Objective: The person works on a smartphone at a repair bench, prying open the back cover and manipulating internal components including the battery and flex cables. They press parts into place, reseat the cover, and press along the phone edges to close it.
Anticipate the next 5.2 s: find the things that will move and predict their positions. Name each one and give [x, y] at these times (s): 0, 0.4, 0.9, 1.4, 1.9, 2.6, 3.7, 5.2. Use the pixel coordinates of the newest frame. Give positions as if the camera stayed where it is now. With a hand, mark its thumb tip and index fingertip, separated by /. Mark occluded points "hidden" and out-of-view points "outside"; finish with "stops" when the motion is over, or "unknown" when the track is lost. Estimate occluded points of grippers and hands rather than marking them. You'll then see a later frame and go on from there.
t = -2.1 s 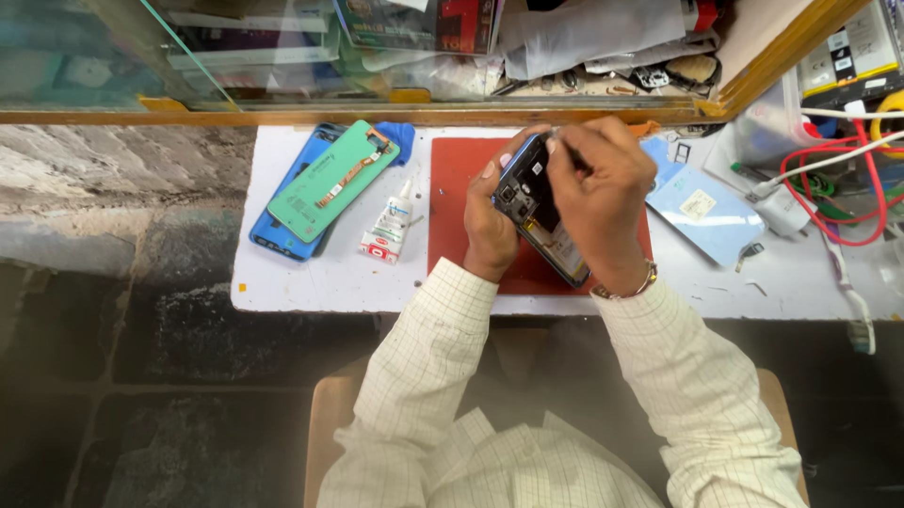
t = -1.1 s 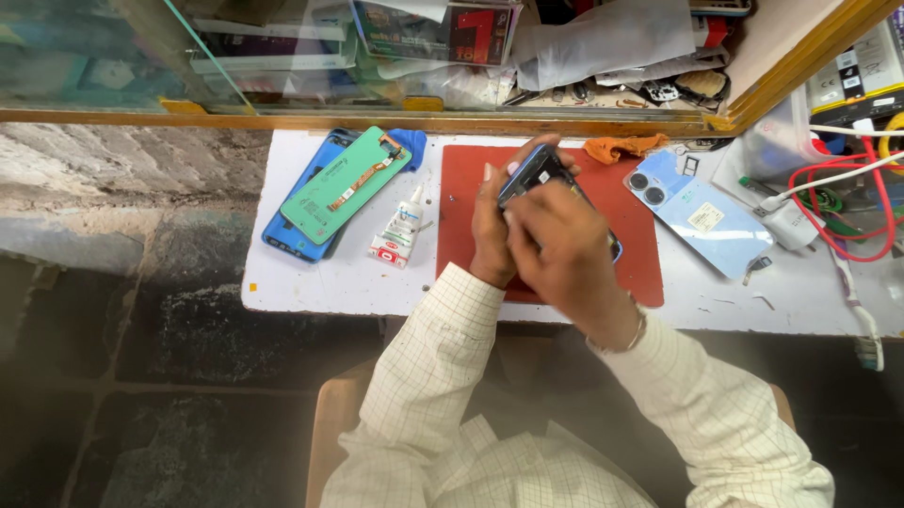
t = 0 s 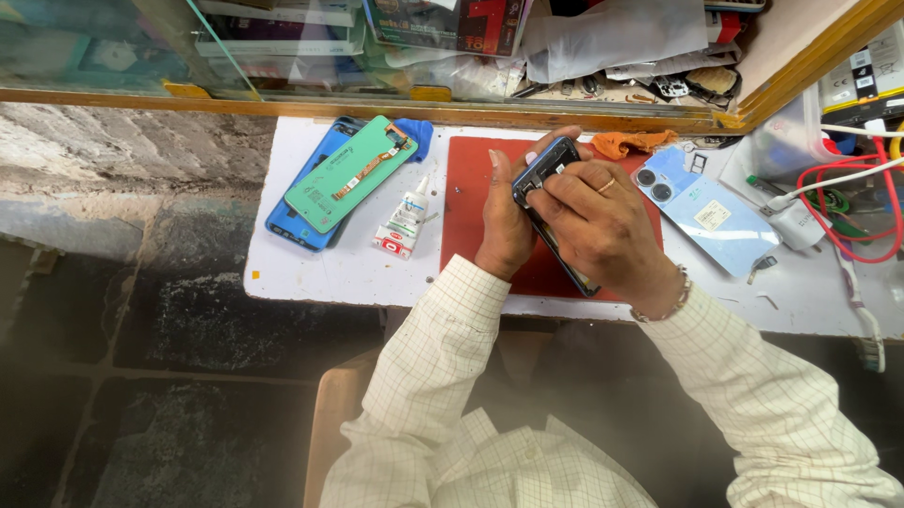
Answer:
opened smartphone with exposed battery: [562, 209] [557, 203] [553, 203] [553, 204] [556, 208] [553, 203] [565, 217] [596, 212]
small metal razor blade: hidden hidden hidden hidden hidden hidden [618, 164] [642, 177]
left hand: [483, 149]/[575, 131] [486, 149]/[573, 136] [466, 152]/[567, 136] [471, 150]/[570, 138] [467, 152]/[570, 137] [469, 153]/[565, 138] [465, 148]/[564, 132] [503, 148]/[503, 158]
right hand: [547, 213]/[532, 194] [543, 199]/[526, 178] [531, 206]/[516, 185] [536, 196]/[521, 180] [539, 216]/[521, 195] [535, 202]/[520, 181] [618, 170]/[620, 167] [635, 183]/[646, 182]

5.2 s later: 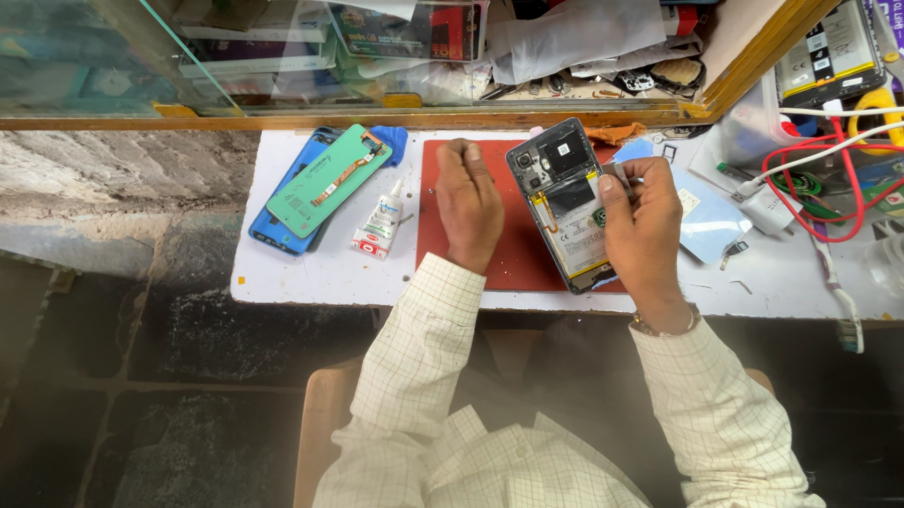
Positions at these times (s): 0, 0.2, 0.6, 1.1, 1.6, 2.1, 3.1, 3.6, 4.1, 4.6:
opened smartphone with exposed battery: [568, 206] [566, 218] [543, 264] [582, 334] [575, 213] [528, 227] [533, 244] [533, 246] [528, 250] [526, 247]
small metal razor blade: [610, 169] [613, 181] [598, 222] [681, 310] [636, 221] [617, 205] [588, 204] [590, 194] [551, 210] [571, 196]
left hand: [475, 148]/[477, 159] [476, 152]/[491, 163] [465, 226]/[558, 189] [460, 235]/[622, 223] [510, 273]/[534, 236] [485, 243]/[495, 227] [514, 233]/[513, 228] stops
right hand: [603, 176]/[614, 175] [602, 190]/[604, 185] [596, 234]/[595, 227] [667, 323]/[677, 307] [621, 222]/[631, 220] [611, 210]/[615, 203] [588, 212]/[593, 201] [590, 205]/[595, 193] [563, 211]/[568, 203] [570, 204]/[574, 202]

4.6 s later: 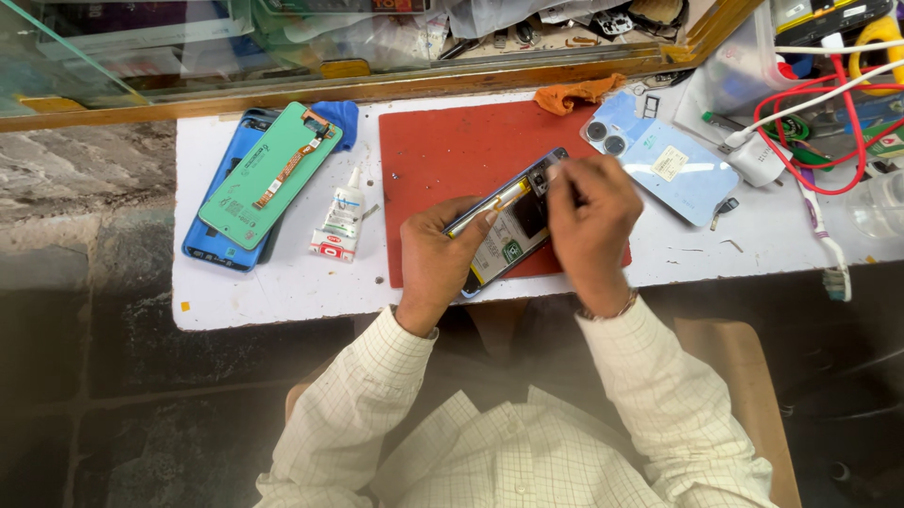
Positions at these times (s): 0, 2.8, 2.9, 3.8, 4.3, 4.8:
opened smartphone with exposed battery: [506, 223] [519, 185] [536, 195] [541, 230] [534, 231] [490, 171]
small metal razor blade: [552, 162] [593, 186] stops
green rubber band: hidden hidden hidden [539, 174] [578, 217] [521, 234]
left hand: [491, 214]/[484, 202] [471, 196]/[467, 157] [481, 207]/[474, 155] [490, 227]/[497, 208] [480, 223]/[486, 203] [437, 189]/[438, 171]

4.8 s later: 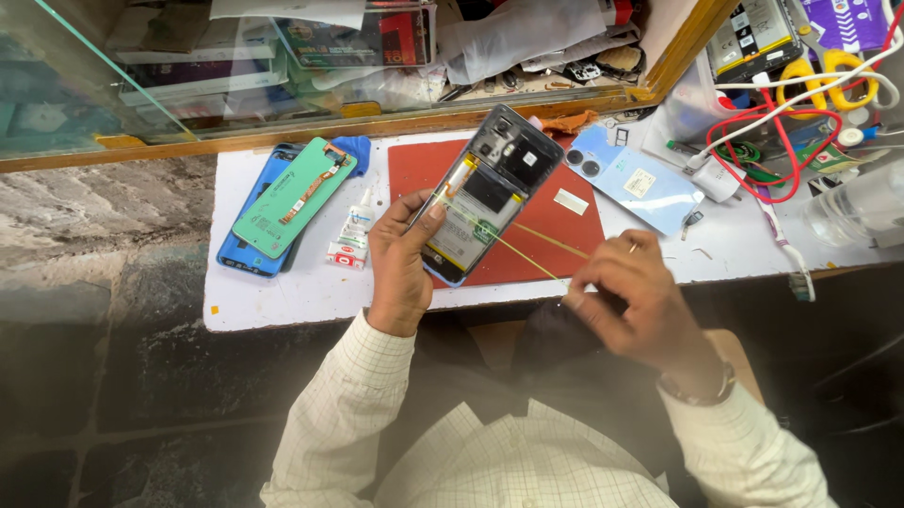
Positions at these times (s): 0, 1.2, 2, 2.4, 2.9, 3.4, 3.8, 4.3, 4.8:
opened smartphone with exposed battery: [484, 195] [503, 203] [480, 216] [478, 228] [482, 229] stops
small metal razor blade: [571, 202] [571, 202] [571, 202] [563, 200] [573, 188] [521, 181] [505, 179] stops
green rubber band: [511, 246] [483, 234] [466, 245] [466, 253] [470, 254] [472, 257] stops
left hand: [439, 210]/[439, 196] [461, 217]/[460, 200] [455, 218]/[453, 200] [462, 224]/[459, 209] [463, 225]/[458, 210] [478, 220]/[463, 211] [477, 211]/[464, 215] stops
right hand: [574, 295]/[587, 292] [544, 267]/[553, 245] [547, 230]/[556, 201] [562, 208]/[575, 196] [564, 195]/[564, 182] [533, 188]/[532, 163] [515, 194]/[519, 182] stops

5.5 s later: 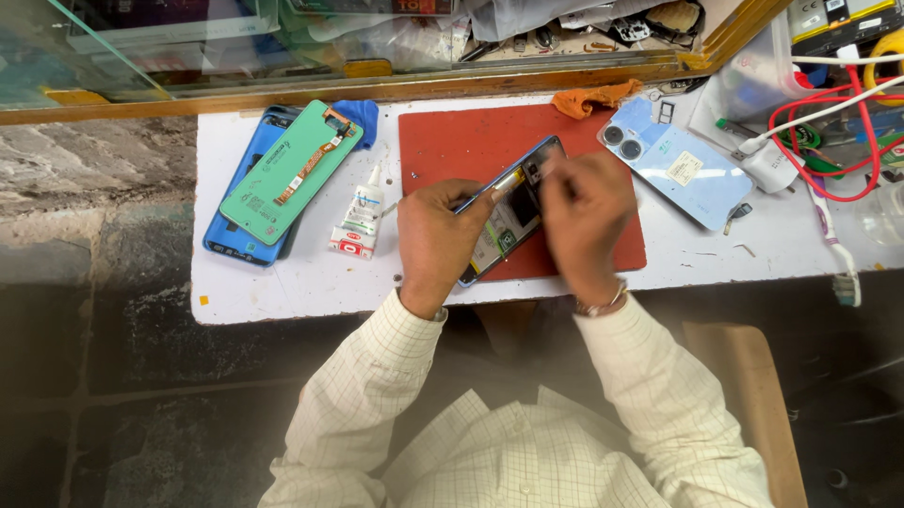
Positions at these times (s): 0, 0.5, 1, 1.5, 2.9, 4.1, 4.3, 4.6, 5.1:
small metal razor blade: [547, 164] [517, 171] [508, 176] [505, 183] [513, 171] [551, 141] [546, 140] [557, 127] [521, 159]
right hand: [538, 172]/[540, 163] [534, 176]/[534, 174] [534, 171]/[537, 174] [533, 170]/[539, 179] [538, 161]/[535, 150] [555, 151]/[555, 146] [559, 151]/[556, 140] [547, 152]/[547, 148] [522, 181]/[515, 168]

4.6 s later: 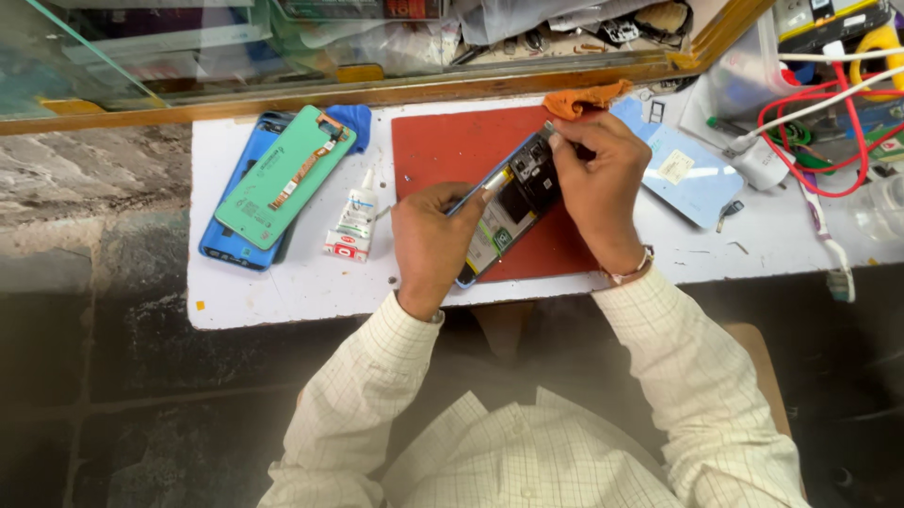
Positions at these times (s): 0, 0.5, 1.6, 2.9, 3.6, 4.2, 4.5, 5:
small metal razor blade: [548, 128] [513, 161] [582, 140] [527, 186] [499, 195] [500, 195] [514, 184] [491, 200]
right hand: [538, 154]/[539, 149] [514, 182]/[507, 170] [585, 141]/[588, 137] [540, 188]/[547, 184] [507, 202]/[510, 188] stops

